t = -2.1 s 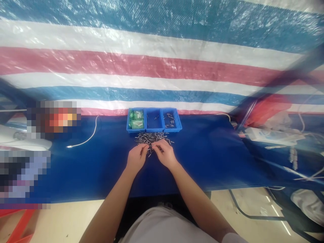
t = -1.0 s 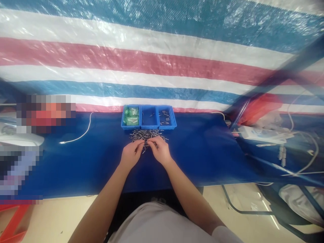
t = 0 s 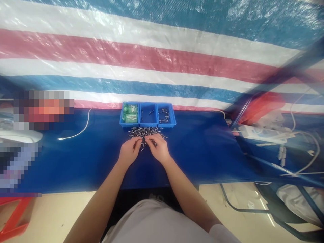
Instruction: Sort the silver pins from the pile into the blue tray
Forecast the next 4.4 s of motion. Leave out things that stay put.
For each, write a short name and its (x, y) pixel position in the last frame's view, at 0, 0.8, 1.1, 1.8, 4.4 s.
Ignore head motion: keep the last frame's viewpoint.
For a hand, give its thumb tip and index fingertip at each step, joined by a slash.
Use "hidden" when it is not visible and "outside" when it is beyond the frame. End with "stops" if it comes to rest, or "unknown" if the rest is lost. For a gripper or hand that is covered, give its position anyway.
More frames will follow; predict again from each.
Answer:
left hand: (140, 142)/(141, 139) (137, 140)/(138, 136) (139, 142)/(141, 138) (101, 133)/(93, 127) unknown

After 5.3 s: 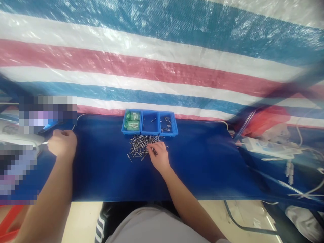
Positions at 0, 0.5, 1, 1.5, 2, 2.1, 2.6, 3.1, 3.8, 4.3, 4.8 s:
white charging cable: (72, 129) (65, 136) stops
left hand: (67, 133)/(65, 136) (138, 146)/(138, 142) (141, 150)/(142, 151) (139, 150)/(141, 151) (142, 151)/(143, 150) (141, 151)/(142, 151) (142, 151)/(142, 150) (140, 150)/(140, 156) (141, 151)/(141, 149) (141, 150)/(142, 149) (83, 144)/(81, 139)
right hand: (149, 147)/(147, 146) (152, 146)/(149, 144) (149, 149)/(146, 147) (148, 151)/(145, 150) (149, 149)/(146, 149) (148, 149)/(145, 149) (148, 150)/(145, 149) (146, 151)/(144, 148) (150, 148)/(149, 146) (166, 138)/(170, 130) (164, 141)/(162, 140)

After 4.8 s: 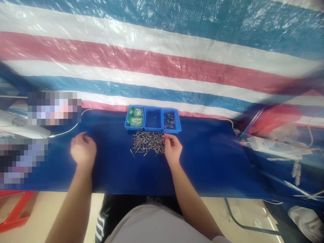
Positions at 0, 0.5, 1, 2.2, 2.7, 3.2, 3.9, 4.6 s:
white charging cable: (72, 128) (70, 130) (44, 141) (48, 127) hidden hidden (55, 135) (60, 138)
smartphone with lit screen: (55, 111) (55, 111) (52, 110) (63, 109) hidden hidden (48, 111) (49, 112)
left hand: (87, 137)/(86, 133) (61, 137)/(57, 136) (83, 105)/(82, 105) (81, 98)/(75, 98) unknown
right hand: (167, 137)/(165, 135) (163, 138)/(160, 136) (162, 139)/(159, 138) stops

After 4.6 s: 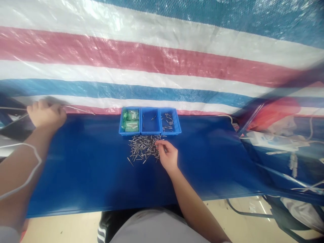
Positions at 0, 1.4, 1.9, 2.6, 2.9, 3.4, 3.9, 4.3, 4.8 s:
white charging cable: (39, 159) (30, 157) hidden hidden hidden hidden hidden hidden hidden
right hand: (160, 144)/(156, 143) (161, 144)/(156, 143) (160, 145)/(155, 144) (148, 153)/(147, 150) (148, 153)/(146, 151) (145, 156)/(144, 154) stops

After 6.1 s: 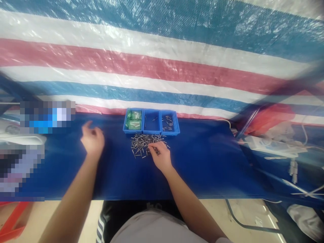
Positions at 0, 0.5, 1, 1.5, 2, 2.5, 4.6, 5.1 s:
smartphone with lit screen: (48, 118) (50, 117) (49, 117) (49, 117) (49, 117) (49, 117) hidden (56, 115)
left hand: (96, 129)/(90, 122) (76, 120)/(56, 114) (94, 127)/(83, 119) (145, 150)/(146, 145) (142, 150)/(143, 146) (141, 150)/(142, 144) unknown

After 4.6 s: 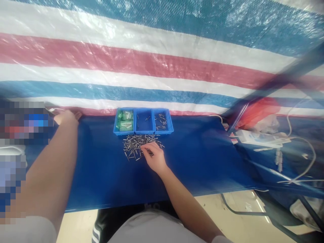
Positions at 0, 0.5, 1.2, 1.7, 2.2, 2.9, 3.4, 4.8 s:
smartphone with lit screen: hidden (31, 122) (24, 125) stops

